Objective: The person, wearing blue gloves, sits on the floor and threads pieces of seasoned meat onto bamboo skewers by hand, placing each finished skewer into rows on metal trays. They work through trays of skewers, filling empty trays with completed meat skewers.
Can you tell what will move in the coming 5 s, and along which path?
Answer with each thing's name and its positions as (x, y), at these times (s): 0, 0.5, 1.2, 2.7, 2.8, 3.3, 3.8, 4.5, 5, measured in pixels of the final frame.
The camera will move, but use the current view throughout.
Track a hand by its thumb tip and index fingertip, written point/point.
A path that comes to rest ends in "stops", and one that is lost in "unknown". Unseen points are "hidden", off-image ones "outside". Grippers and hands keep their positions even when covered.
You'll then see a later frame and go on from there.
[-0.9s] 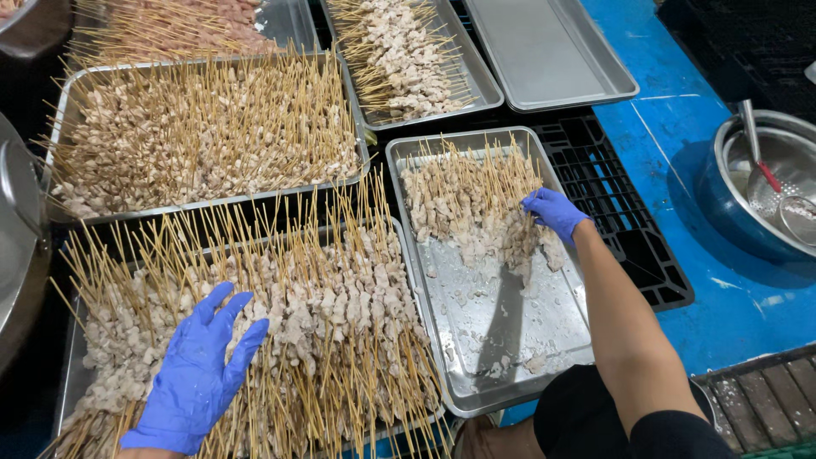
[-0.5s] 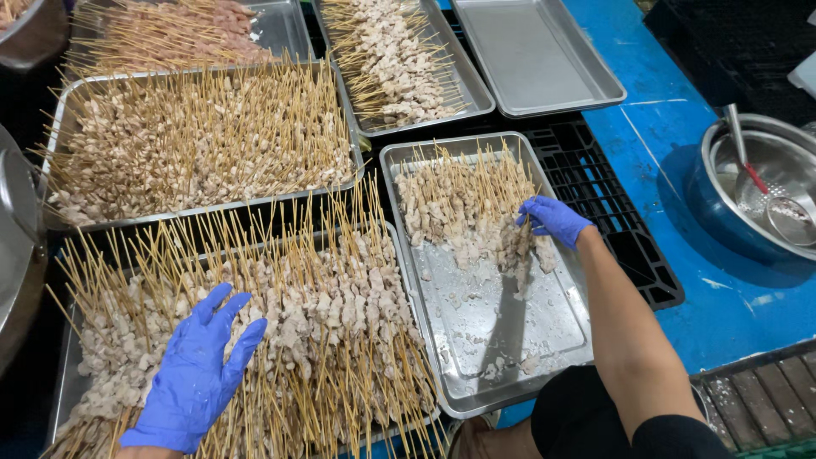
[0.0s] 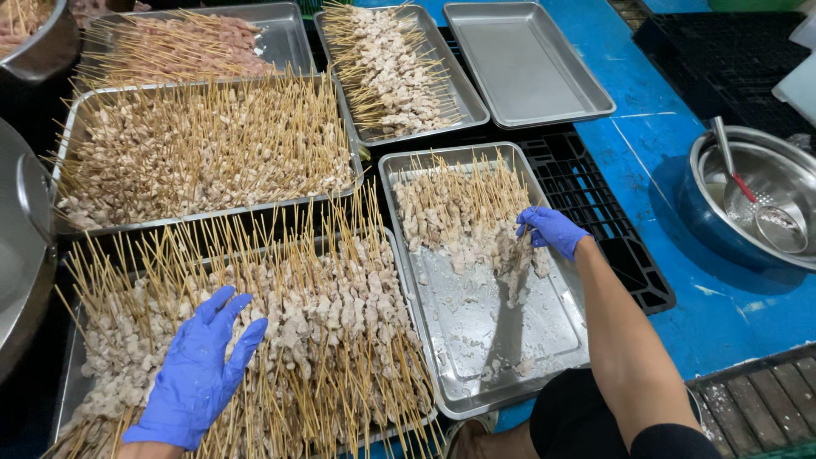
bunch of pale meat skewers: (516, 260) (512, 237) (274, 303) (350, 286) (337, 284) (195, 326) (209, 333) hidden hidden
left hand: (258, 333)/(241, 298) (273, 324)/(274, 298) (269, 287)/(296, 274) (345, 315)/(322, 282) (337, 306)/(298, 276) (200, 304)/(193, 312) (180, 307)/(182, 314) (202, 315)/(185, 315) (219, 348)/(220, 318)
right hand: (521, 213)/(516, 223) (510, 187)/(502, 196) (345, 365)/(300, 370) (347, 265)/(344, 269) (342, 262)/(337, 264) (166, 311)/(196, 306) (207, 325)/(217, 317) (345, 235)/(340, 223) (456, 231)/(460, 222)

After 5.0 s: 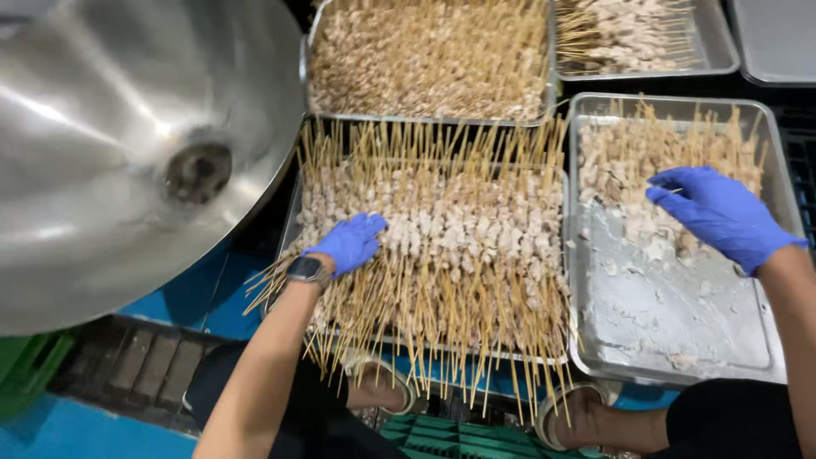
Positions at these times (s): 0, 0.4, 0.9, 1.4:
left hand: (381, 241)/(385, 218) (428, 227)/(430, 211) (393, 200)/(401, 180) (382, 189)/(388, 170)
right hand: (652, 198)/(657, 189) (640, 209)/(647, 197) (669, 282)/(679, 267) (619, 305)/(627, 295)

